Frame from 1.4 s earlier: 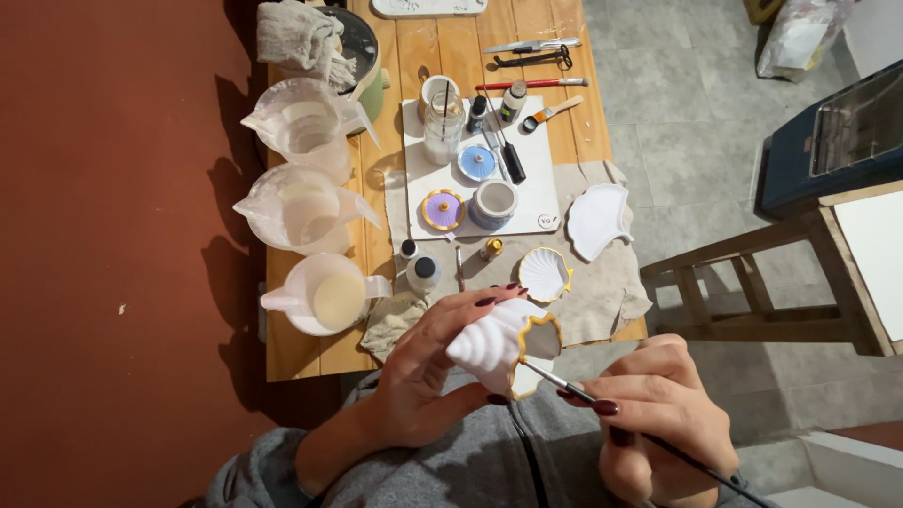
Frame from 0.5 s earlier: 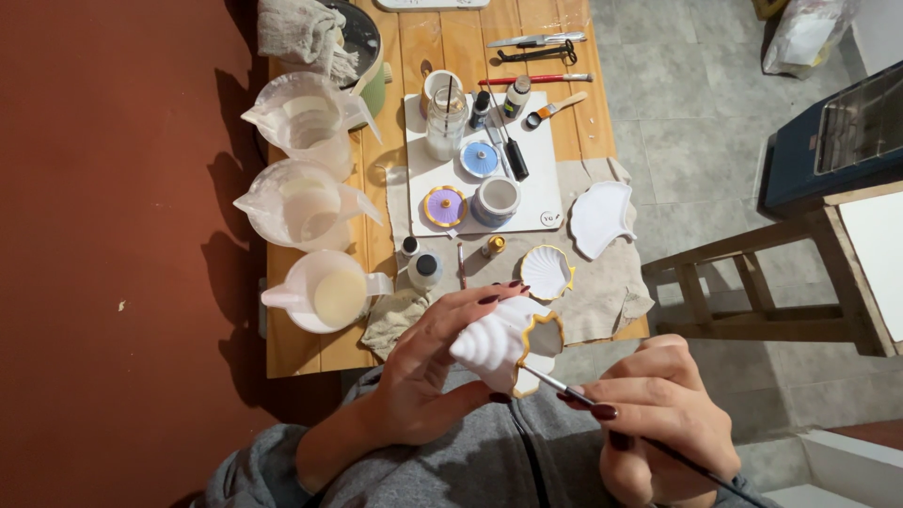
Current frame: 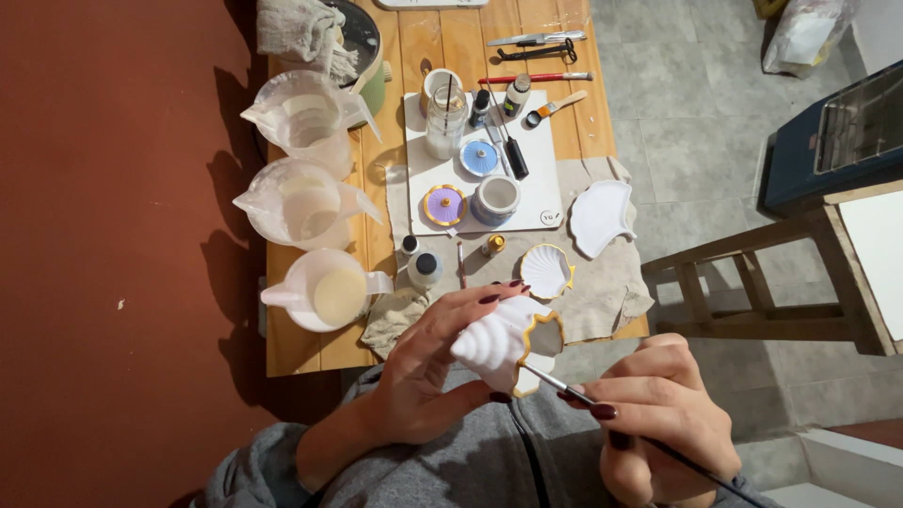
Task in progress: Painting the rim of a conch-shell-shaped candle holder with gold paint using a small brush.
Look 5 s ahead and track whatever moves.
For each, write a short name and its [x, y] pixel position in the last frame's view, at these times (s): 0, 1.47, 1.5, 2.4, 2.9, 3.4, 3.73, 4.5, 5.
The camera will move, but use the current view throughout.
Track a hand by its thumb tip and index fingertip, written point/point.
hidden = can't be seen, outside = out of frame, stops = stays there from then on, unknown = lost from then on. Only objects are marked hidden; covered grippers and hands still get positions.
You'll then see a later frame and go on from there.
white conch-shell candle holder: [511, 344] [513, 346] [513, 346] [512, 344] [522, 359] stops
thin black-handled paintbrush: [621, 422] [625, 430] [625, 429] [627, 445] [641, 382] [625, 396] [634, 390] [627, 400] [642, 414]
left hand: [497, 390]/[494, 306] [497, 390]/[497, 304] [497, 390]/[497, 304] [504, 394]/[496, 302] [488, 398]/[504, 306] [490, 404]/[507, 310] [489, 400]/[505, 305] [489, 393]/[506, 302] [489, 394]/[515, 298]
right hand: [616, 426]/[612, 404] [618, 436]/[609, 411] [616, 435]/[608, 411] [615, 442]/[609, 421] [633, 379]/[628, 375] [608, 382]/[608, 391] [617, 375]/[621, 385] [611, 385]/[614, 391] [625, 393]/[633, 397]

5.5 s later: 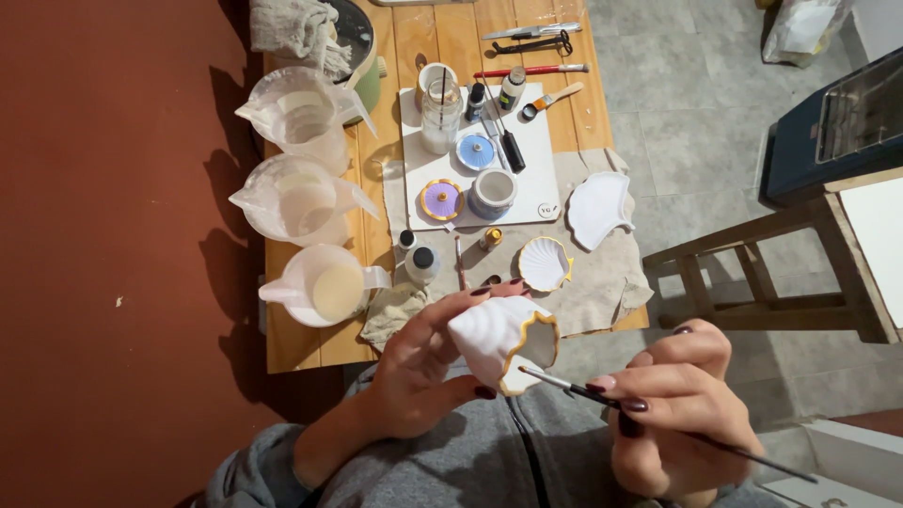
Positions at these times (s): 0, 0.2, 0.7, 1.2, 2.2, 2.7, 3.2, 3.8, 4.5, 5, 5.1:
white conch-shell candle holder: [505, 343] [505, 345] [504, 346] [502, 349] [496, 333] [493, 319] stops
thin black-handled paintbrush: [643, 415] [638, 410] [644, 407] [653, 397] [653, 395] [609, 404] [607, 411] stops
left hand: [487, 397]/[475, 298] [490, 398]/[480, 304] [492, 396]/[481, 310] [490, 397]/[481, 316] [489, 389]/[465, 294] [487, 377]/[464, 283] [485, 377]/[467, 276] stops
right hand: [628, 394]/[641, 399] [623, 392]/[634, 399] [638, 393]/[647, 396] [639, 376]/[646, 388] [644, 386]/[650, 377] [613, 396]/[601, 382] [604, 409]/[594, 394] [607, 417]/[596, 399] [605, 421]/[596, 400] stops

